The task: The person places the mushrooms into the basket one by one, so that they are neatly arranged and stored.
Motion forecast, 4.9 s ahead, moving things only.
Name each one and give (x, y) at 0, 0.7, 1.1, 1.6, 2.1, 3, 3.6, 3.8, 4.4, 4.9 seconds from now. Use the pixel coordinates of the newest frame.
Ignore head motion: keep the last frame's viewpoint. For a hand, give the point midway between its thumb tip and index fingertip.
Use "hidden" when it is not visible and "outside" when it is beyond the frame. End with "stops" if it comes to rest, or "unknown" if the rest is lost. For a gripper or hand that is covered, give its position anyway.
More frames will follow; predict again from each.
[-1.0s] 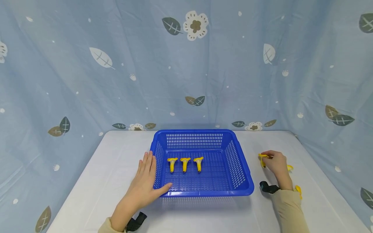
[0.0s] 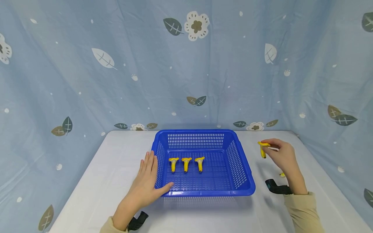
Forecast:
yellow chanterelle mushroom: (263, 149) (252, 142) (240, 138) (222, 139) (213, 144) (212, 158) (213, 164) stops
right hand: (264, 145) (252, 137) (240, 134) (220, 135) (211, 142) (211, 157) (212, 162) (212, 162) (210, 161) (209, 157)

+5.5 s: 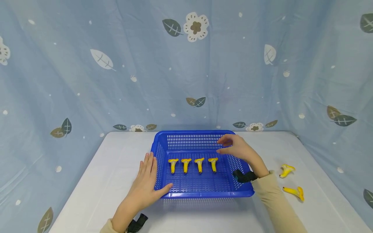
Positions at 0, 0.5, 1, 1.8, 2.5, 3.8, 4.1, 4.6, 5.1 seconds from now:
yellow chanterelle mushroom: (286, 170) (286, 170) (286, 170) (285, 170) (284, 170) (281, 158) (279, 153) (265, 141) (241, 132)
right hand: (217, 148) (250, 141) (281, 147) (287, 168) (287, 169) (283, 156) (280, 151) (266, 137) (241, 128)

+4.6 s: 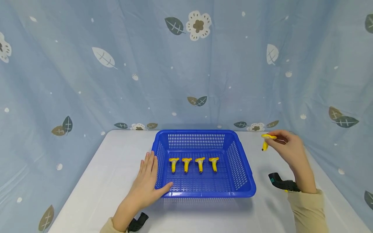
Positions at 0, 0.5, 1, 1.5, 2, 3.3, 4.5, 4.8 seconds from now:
yellow chanterelle mushroom: (266, 142) (242, 132) (206, 133) (184, 144) (179, 160) (179, 175) stops
right hand: (267, 137) (243, 128) (205, 129) (181, 142) (176, 158) (177, 173) (176, 175) (177, 171)

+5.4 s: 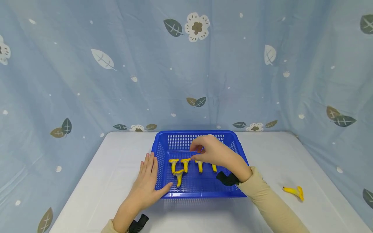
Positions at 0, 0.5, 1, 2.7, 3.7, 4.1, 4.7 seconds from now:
yellow chanterelle mushroom: (295, 192) (295, 192) (295, 192) (294, 191) (283, 172) (271, 162) (239, 146)
right hand: (189, 158) (236, 150) (295, 160) (297, 189) (284, 168) (271, 158) (238, 141)

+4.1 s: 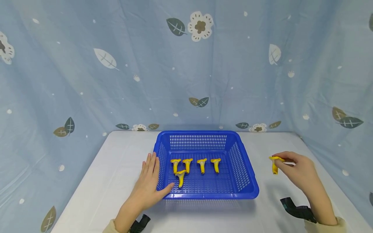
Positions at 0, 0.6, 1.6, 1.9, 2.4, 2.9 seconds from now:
yellow chanterelle mushroom: (275, 164) (242, 147) (198, 155) (196, 164) (195, 171) hidden
right hand: (274, 160) (241, 142) (194, 152) (193, 161) (193, 170) unknown

